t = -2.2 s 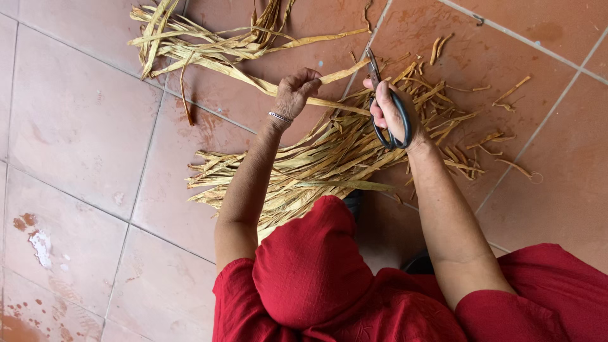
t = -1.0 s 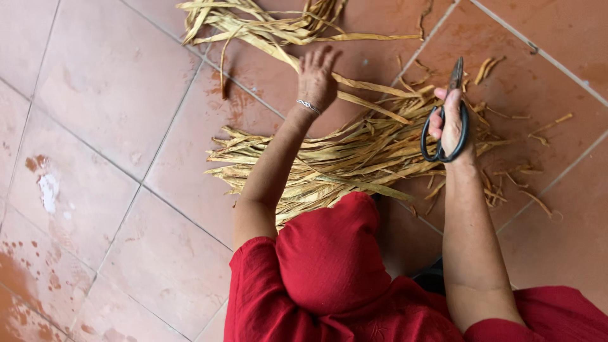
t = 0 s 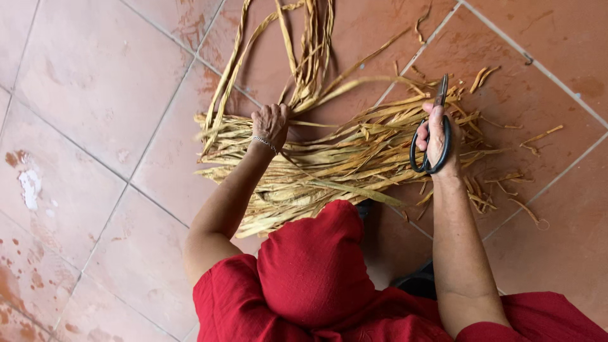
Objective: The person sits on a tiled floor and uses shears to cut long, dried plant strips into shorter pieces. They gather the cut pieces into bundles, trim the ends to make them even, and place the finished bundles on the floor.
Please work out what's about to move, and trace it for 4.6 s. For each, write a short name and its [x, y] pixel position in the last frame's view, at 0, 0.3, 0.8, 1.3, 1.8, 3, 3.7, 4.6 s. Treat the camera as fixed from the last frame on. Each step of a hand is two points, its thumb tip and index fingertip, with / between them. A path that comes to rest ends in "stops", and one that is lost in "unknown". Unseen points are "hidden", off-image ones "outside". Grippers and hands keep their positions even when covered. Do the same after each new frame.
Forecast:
black-handled shears: [434, 131] [426, 134] [389, 146] [388, 140] [419, 135] [447, 129] [428, 137] [405, 141]
bunch of long dried plant strips: [299, 71] [318, 66] [318, 66] [318, 66] [318, 66] [318, 66] hidden hidden
few dried plant strips: hidden hidden hidden hidden hidden [323, 61] [334, 58] [351, 87]
left hand: [281, 119]/[281, 108] [280, 105]/[286, 93] [321, 86]/[323, 85] [354, 109]/[353, 107] [358, 78]/[356, 66] [375, 111]/[380, 105] [336, 56]/[336, 52] [359, 87]/[364, 87]
right hand: [440, 107]/[423, 107] [427, 114]/[413, 112] [378, 138]/[373, 124] [377, 127]/[375, 120] [420, 113]/[406, 113] [452, 107]/[437, 102] [428, 117]/[416, 113] [399, 125]/[389, 117]

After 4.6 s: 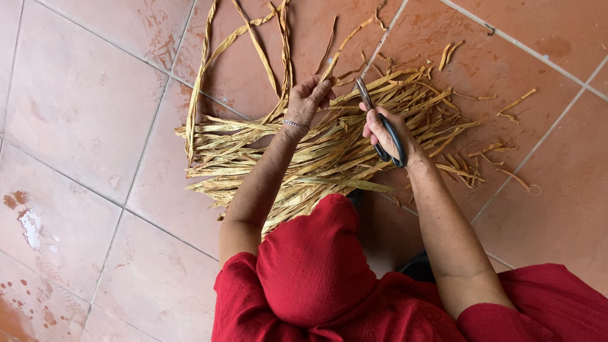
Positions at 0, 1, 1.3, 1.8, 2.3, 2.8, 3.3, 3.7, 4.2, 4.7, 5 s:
black-handled shears: [380, 127] [372, 122] [365, 125] [373, 120] [385, 113] [383, 117] [382, 119] [404, 112] [405, 118] [383, 116] [384, 120]
few dried plant strips: [318, 84] [310, 89] [309, 89] [312, 91] [326, 102] [333, 105] [334, 106] [337, 110] hidden hidden hidden
thin brown plant strip: hidden hidden hidden hidden [323, 59] [323, 59] [323, 59] [323, 59] [322, 63] [343, 90] [342, 88]
left hand: [328, 82]/[334, 82] [323, 88]/[321, 86] [321, 87]/[318, 85] [324, 94]/[320, 89] [334, 108]/[334, 104] [342, 113]/[343, 108] [335, 99]/[339, 102] [347, 112]/[348, 102] [327, 59]/[322, 56] [341, 93]/[343, 91] [344, 97]/[345, 95]
right hand: [370, 113]/[362, 107] [369, 102]/[355, 105] [366, 103]/[345, 110] [371, 99]/[354, 103] [369, 101]/[359, 94] [377, 97]/[363, 103] [374, 103]/[362, 100] [415, 87]/[388, 90] [409, 93]/[391, 97] [368, 106]/[368, 97] [373, 100]/[364, 106]

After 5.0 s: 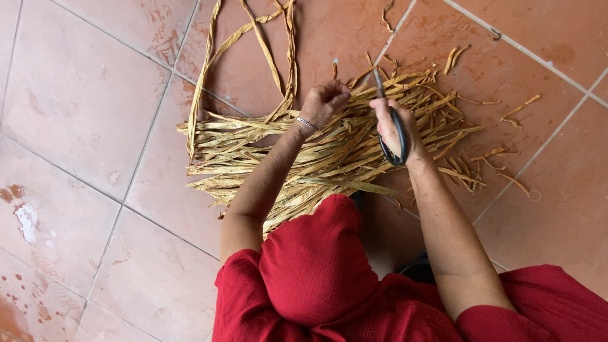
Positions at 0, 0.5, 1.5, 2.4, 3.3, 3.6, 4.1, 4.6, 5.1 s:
black-handled shears: [389, 122] [403, 121] [372, 124] [370, 126] [371, 124] [376, 120] [387, 116] [410, 118] [394, 114]
twisted dried plant strips: [292, 57] [290, 49] [312, 84] [320, 79] [319, 82] [330, 87] [333, 88] hidden hidden
dried plant strip: [264, 48] [264, 48] [264, 48] [264, 48] [264, 48] [264, 48] [264, 48] [263, 43] [319, 35]
left hand: [348, 98]/[350, 96] [296, 47]/[283, 42] [330, 93]/[325, 84] [331, 86]/[326, 80] [329, 91]/[325, 83] [327, 84]/[330, 90] [334, 88]/[337, 92] [286, 40]/[265, 32] [323, 48]/[326, 48]
right hand: [379, 101]/[369, 107] [403, 98]/[390, 99] [362, 110]/[353, 101] [363, 110]/[349, 106] [366, 106]/[353, 111] [369, 103]/[353, 101] [392, 94]/[369, 97] [425, 95]/[400, 97] [397, 98]/[380, 91]

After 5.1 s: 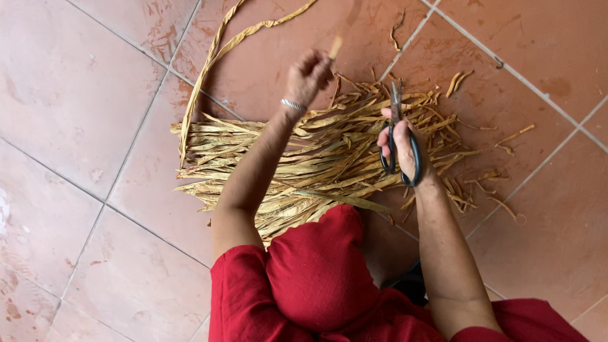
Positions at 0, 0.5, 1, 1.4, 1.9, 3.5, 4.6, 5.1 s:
black-handled shears: [398, 138] [388, 140] [403, 140] [401, 146] [385, 139] [380, 140] hidden hidden
dried plant strip: [331, 55] [347, 113] hidden hidden hidden hidden hidden hidden
pair of long dried plant strips: [211, 59] [211, 59] [211, 59] [211, 59] [284, 83] [283, 127] hidden hidden
left hand: [328, 61]/[331, 61] [341, 112]/[343, 113] [328, 77]/[324, 67] [274, 21]/outside [323, 68]/[322, 65] [338, 113]/[338, 113] [441, 88]/[441, 78] unknown
right hand: [403, 124]/[384, 112] [380, 128]/[371, 120] [407, 120]/[388, 119] [406, 125]/[388, 122] [382, 124]/[368, 115] [368, 130]/[366, 121] unknown

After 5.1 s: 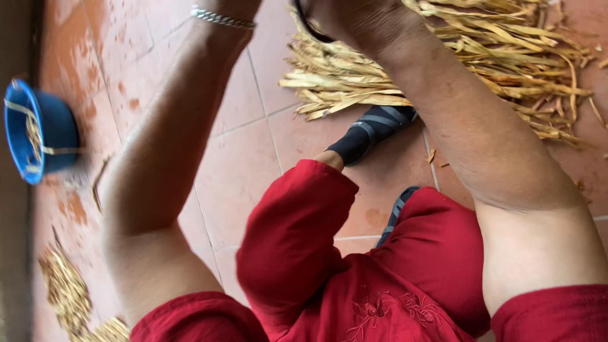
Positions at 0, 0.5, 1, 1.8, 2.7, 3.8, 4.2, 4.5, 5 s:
black-handled shears: hidden [280, 96] [304, 152] [297, 153] stops
bundle of dried plant strips: hidden hidden hidden [324, 108] [326, 100] [346, 130] [343, 130] [341, 134] [349, 138]

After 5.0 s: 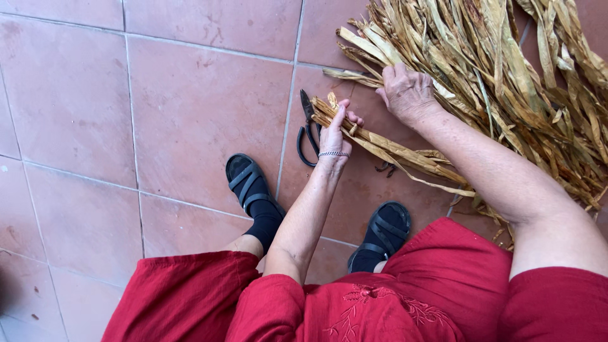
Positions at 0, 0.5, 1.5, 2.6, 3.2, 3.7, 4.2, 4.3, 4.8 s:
bundle of dried plant strips: [389, 149] [393, 149] [404, 142] [401, 139] [399, 138] [396, 138] [398, 146] stops
left hand: [342, 106]/[346, 102] [349, 107]/[348, 102] [352, 100]/[364, 100] [347, 100]/[345, 97] [355, 104]/[353, 94] [355, 105]/[356, 96] [361, 108]/[360, 102] [360, 107]/[359, 104] [357, 100]/[356, 94]
right hand: [380, 93]/[391, 82] [389, 85]/[392, 84] [385, 97]/[397, 92] [383, 92]/[389, 87] [376, 116]/[378, 111] [363, 97]/[363, 95] [376, 85]/[385, 67] [382, 85]/[392, 64] [389, 90]/[391, 84]

